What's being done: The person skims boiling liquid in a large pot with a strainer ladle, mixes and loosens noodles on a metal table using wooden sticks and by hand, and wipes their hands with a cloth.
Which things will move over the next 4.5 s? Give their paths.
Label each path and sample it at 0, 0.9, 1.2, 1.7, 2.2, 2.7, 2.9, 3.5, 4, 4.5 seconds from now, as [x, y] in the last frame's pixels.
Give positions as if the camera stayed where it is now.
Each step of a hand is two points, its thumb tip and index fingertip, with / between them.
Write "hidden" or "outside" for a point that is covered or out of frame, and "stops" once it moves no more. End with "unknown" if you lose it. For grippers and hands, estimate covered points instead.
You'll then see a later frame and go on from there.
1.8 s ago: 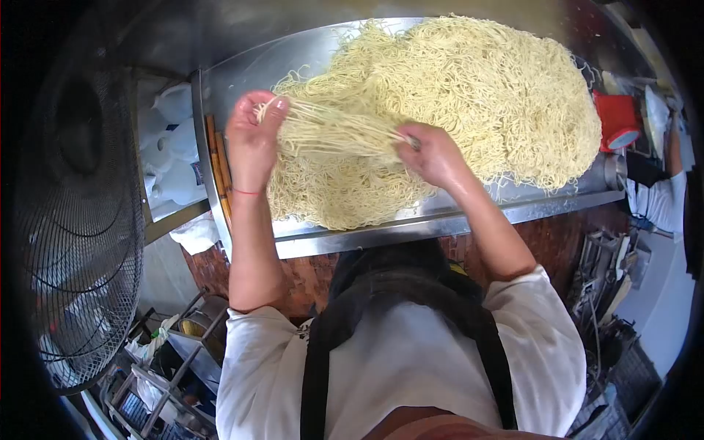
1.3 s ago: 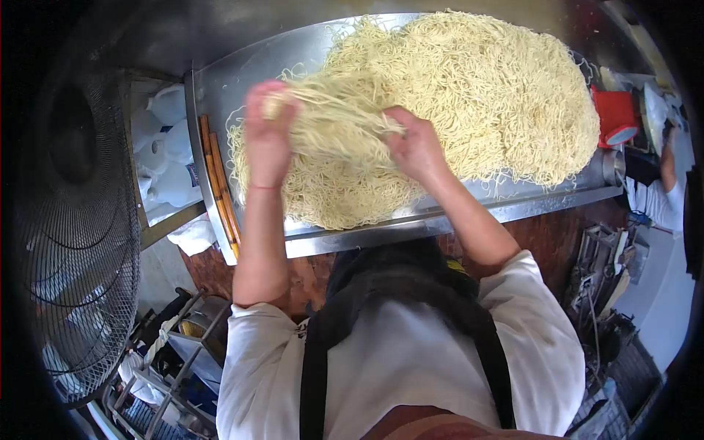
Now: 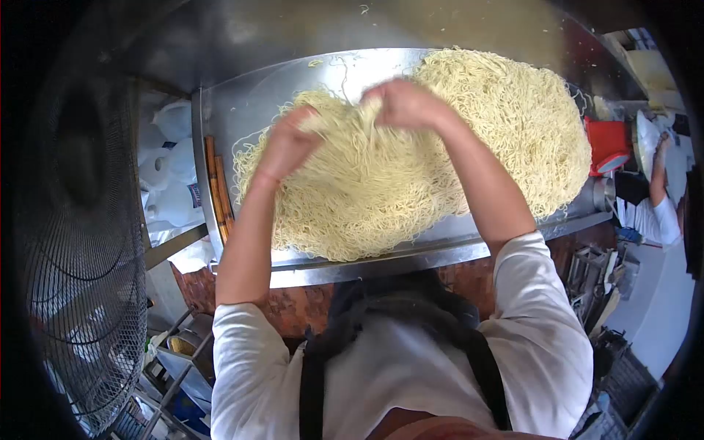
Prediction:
pile of yellow noodles: [412, 152] [401, 141] [392, 143] [398, 152] [413, 157] [413, 154] [415, 160] [394, 159] [395, 156] [426, 149]
left hand: [318, 134]/[314, 114] [241, 77]/[232, 63] [315, 153]/[302, 132] [262, 140]/[249, 118] [256, 179]/[250, 155] [389, 184]/[384, 157] [354, 162]/[333, 125] [335, 241]/[332, 224] [319, 191]/[312, 163] [353, 219]/[354, 204]
right hand: [379, 114]/[364, 97] [365, 127]/[360, 80] [392, 179]/[386, 143] [377, 155]/[366, 114] [346, 197]/[330, 146] [395, 200]/[388, 173] [456, 206]/[447, 176] [404, 194]/[396, 167] [435, 177]/[437, 134] [444, 208]/[433, 192]

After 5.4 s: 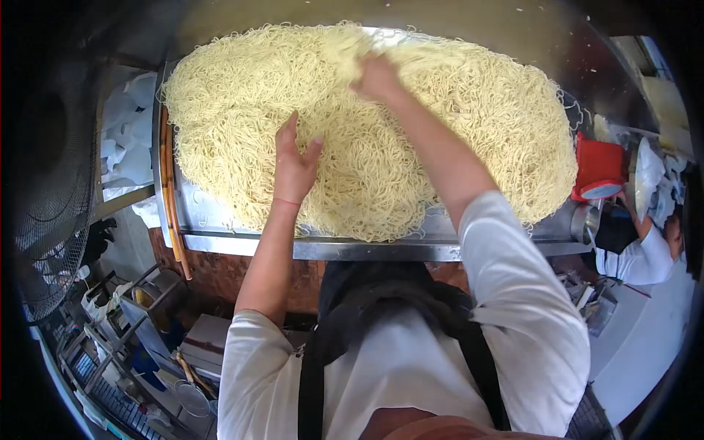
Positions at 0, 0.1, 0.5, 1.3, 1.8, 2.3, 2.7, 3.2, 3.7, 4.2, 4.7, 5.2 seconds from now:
pile of yellow noodles: [368, 132] [371, 134] [372, 121] [381, 124] [396, 133] [406, 141] [394, 136] [392, 130] [383, 133] [399, 127] [452, 137] [443, 139]
left hand: [317, 137]/[294, 116] [317, 117]/[303, 109] [293, 102]/[283, 90] [318, 113]/[297, 81] [265, 105]/[265, 78] [333, 119]/[320, 95] [359, 192]/[348, 163] [315, 158]/[310, 119] [360, 191]/[352, 176] [393, 152]/[375, 132] [518, 120]/[503, 110] [441, 97]/[421, 79]
right hand: [358, 88]/[363, 57] [342, 125]/[340, 96] [377, 55]/[346, 14] [420, 113]/[409, 74] [385, 113]/[374, 55] [354, 155]/[353, 123] [429, 211]/[430, 172] [451, 195]/[437, 164] [388, 157]/[381, 135] [500, 130]/[494, 102] [528, 113]/[513, 77] [513, 93]/[498, 68]

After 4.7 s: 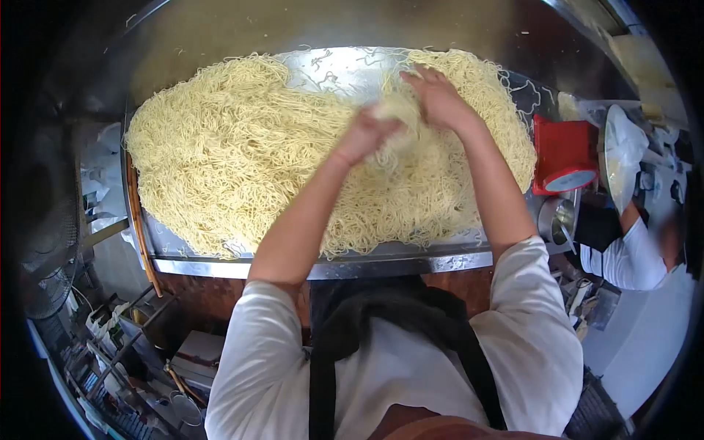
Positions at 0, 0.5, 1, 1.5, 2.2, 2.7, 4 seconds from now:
pile of yellow noodles: [330, 154] [339, 155] [343, 161] [315, 155] [328, 152] [325, 156] [315, 163]
left hand: [396, 119]/[388, 110] [330, 112]/[308, 98] [176, 72]/[178, 59] [387, 174]/[382, 154] [305, 175]/[291, 154] [298, 149]/[288, 136] [257, 167]/[241, 149]
right hand: [434, 105]/[406, 68] [421, 86]/[400, 63] [253, 31]/outside [403, 137]/[384, 124] [351, 110]/[339, 92] [389, 137]/[380, 113] [415, 132]/[410, 103]

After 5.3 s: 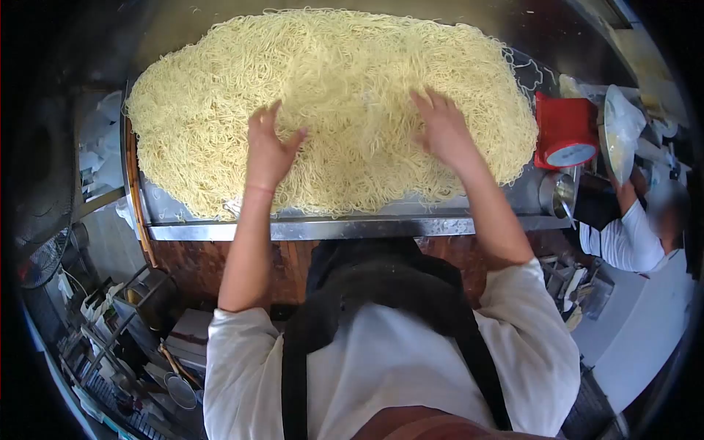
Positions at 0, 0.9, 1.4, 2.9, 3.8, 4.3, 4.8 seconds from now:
pile of yellow noodles: [332, 112] [326, 115] [337, 118] [355, 90] [324, 110] [322, 105] [303, 114]
left hand: [314, 133]/[288, 103] [351, 173]/[340, 148] [300, 175]/[288, 153] [308, 172]/[307, 162] [302, 175]/[299, 167] [313, 168]/[312, 153] [303, 176]/[303, 170]
right hand: [415, 133]/[408, 91] [366, 175]/[364, 149] [492, 151]/[504, 138] [512, 59]/[526, 64] [413, 64]/[411, 52] [406, 137]/[419, 121] [489, 150]/[504, 149]

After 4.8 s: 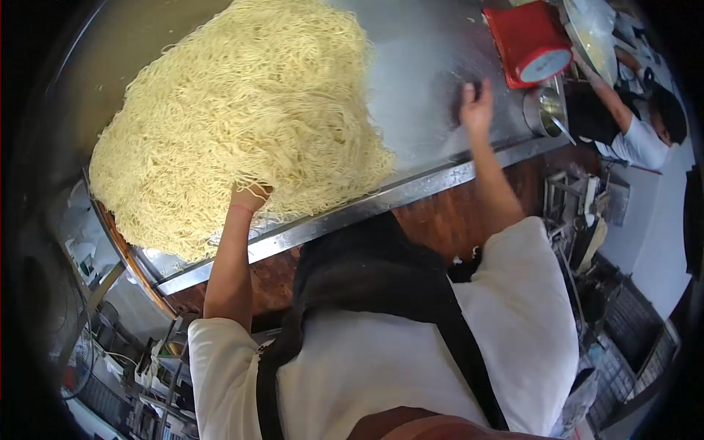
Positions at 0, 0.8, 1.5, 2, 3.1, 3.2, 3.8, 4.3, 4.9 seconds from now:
pile of yellow noodles: [242, 126] [234, 133] [238, 118] [267, 115] [250, 119] [250, 122] [237, 121] [247, 120] [266, 110]
left hand: [266, 187]/[265, 180] [260, 92]/[235, 65] [206, 70]/[197, 48] [370, 86]/[375, 52] [395, 153]/[402, 116] [363, 149]/[362, 113] [311, 141]/[293, 115] [359, 57]/[346, 33] [349, 22]/[337, 1]
right hand: [451, 86]/[469, 80] [434, 95]/[444, 69] [414, 76]/[434, 25] [464, 86]/[477, 50] [473, 101]/[478, 83] [491, 110]/[505, 95] [475, 54]/[473, 28] [377, 30]/[362, 16] [376, 30]/outside

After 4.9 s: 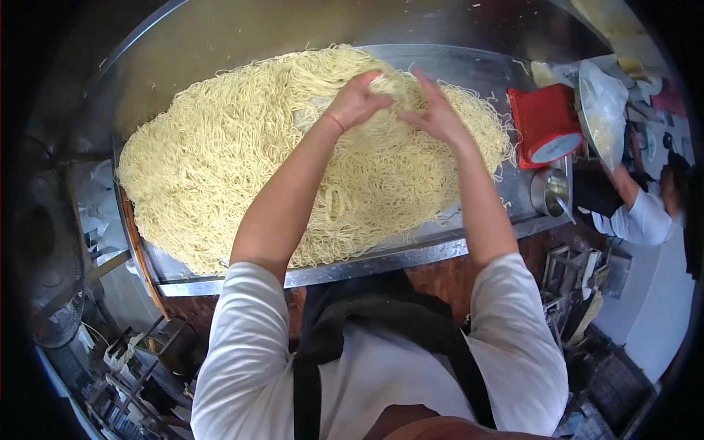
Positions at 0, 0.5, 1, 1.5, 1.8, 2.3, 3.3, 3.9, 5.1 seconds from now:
pile of yellow noodles: [303, 163] [308, 161] [304, 162] [302, 154] [289, 180] [303, 170] [308, 153] [316, 157] [315, 161]
left hand: [388, 99]/[381, 75] [321, 97]/[307, 51] [350, 56]/[336, 38] [344, 169]/[342, 145] [313, 64]/[291, 25] [317, 156]/[300, 130] [370, 161]/[353, 137] [402, 160]/[390, 133] [384, 192]/[388, 182]
right hand: [409, 110]/[417, 73] [487, 107]/[495, 75] [440, 65]/[440, 42] [368, 163]/[360, 142] [403, 61]/[404, 26] [335, 149]/[327, 124] [425, 153]/[437, 136] [447, 163]/[444, 139] [411, 122]/[417, 110]

